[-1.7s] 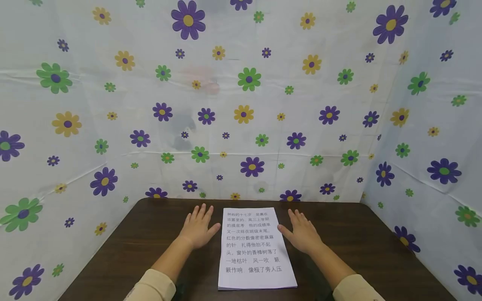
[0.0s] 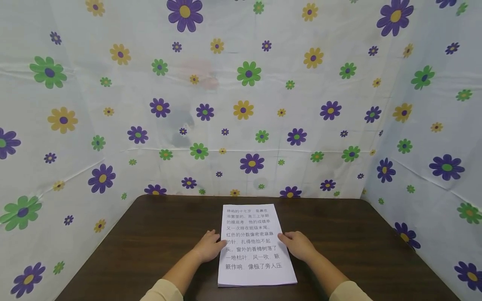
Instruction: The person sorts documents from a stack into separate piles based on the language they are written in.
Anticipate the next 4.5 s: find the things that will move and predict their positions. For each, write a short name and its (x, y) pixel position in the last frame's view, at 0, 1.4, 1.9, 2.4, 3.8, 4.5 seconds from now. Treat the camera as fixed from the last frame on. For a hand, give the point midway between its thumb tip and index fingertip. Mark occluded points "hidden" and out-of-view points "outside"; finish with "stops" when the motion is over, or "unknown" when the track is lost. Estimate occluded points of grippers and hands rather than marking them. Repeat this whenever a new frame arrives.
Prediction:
white sheet with large Chinese text: (253, 240) (253, 237) (253, 235) (255, 232) (217, 219) (194, 218)
left hand: (221, 241) (223, 242) (222, 240) (223, 237) (183, 222) (159, 220)
right hand: (282, 238) (282, 240) (282, 234) (285, 231) (248, 215) (226, 217)

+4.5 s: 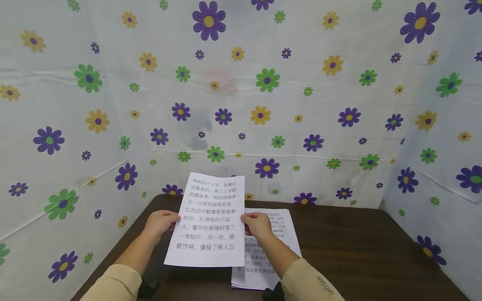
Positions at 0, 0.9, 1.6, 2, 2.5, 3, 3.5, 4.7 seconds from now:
white sheet with large Chinese text: (210, 218) (197, 227) (194, 233) (193, 236) stops
left hand: (177, 218) (163, 229) (160, 236) (159, 240) (158, 240) (155, 239) (170, 229) (224, 225)
right hand: (241, 218) (226, 229) (222, 238) (221, 240) (221, 240) (221, 240) (225, 228) (270, 225)

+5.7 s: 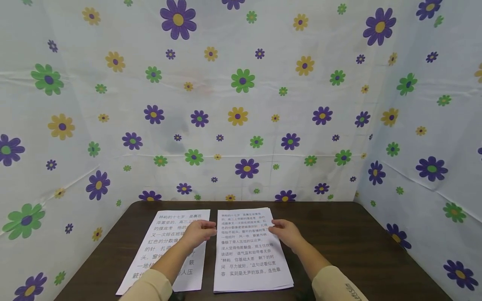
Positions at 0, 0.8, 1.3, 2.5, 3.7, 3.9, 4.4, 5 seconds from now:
white sheet with small Chinese text: (249, 245) (249, 245) (249, 245) (248, 246) (251, 247) (250, 247) (252, 240) (252, 230)
left hand: (215, 230) (214, 240) (216, 242) (217, 242) (218, 244) (218, 242) (221, 238) (220, 231)
right hand: (270, 227) (277, 232) (277, 235) (277, 234) (279, 241) (279, 240) (281, 234) (279, 221)

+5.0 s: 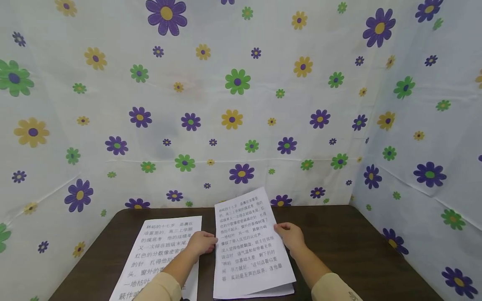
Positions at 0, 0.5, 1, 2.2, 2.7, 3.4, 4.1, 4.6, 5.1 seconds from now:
white sheet with small Chinese text: (248, 240) (243, 234) (224, 232) (177, 246) (168, 252) (165, 257) (170, 252) stops
left hand: (214, 242) (210, 233) (190, 228) (140, 241) unknown
right hand: (276, 229) (271, 222) (254, 223) (209, 237) (200, 243) (196, 249) (202, 244) (203, 235) (223, 226)

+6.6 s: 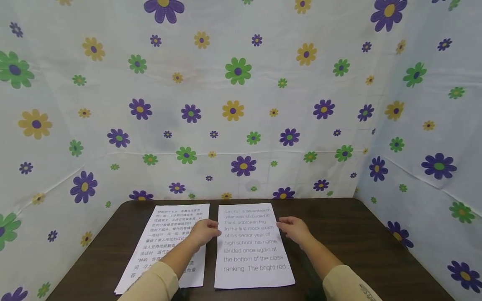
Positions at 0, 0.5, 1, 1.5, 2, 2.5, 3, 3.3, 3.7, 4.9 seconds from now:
white sheet with English text: (250, 241) (250, 241) (250, 241) (250, 242) (251, 241) (252, 237) (253, 232) (261, 233) (277, 234) (319, 243)
left hand: (218, 231) (218, 234) (219, 236) (219, 235) (219, 235) (219, 235) (221, 231) (228, 229) (245, 228) (287, 235)
right hand: (279, 224) (282, 231) (280, 236) (277, 233) (278, 232) (280, 226) (282, 223) (289, 222) (306, 224) unknown

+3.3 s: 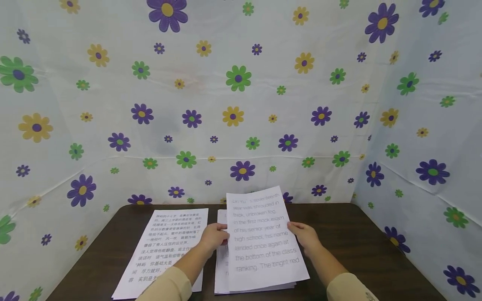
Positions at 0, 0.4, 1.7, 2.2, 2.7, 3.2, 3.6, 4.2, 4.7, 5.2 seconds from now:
white sheet with English text: (261, 237) (276, 238) (317, 246) (317, 248) (316, 243) stops
white sheet with English text: (223, 260) (223, 260) (223, 260) (223, 260) (223, 260) (223, 260) (223, 260) (223, 260) (223, 260) (245, 245)
left hand: (227, 232) (244, 232) (285, 239) (288, 240) (292, 243) (292, 242) (277, 237) (216, 243) (213, 260) (213, 258)
right hand: (288, 226) (305, 228) unknown

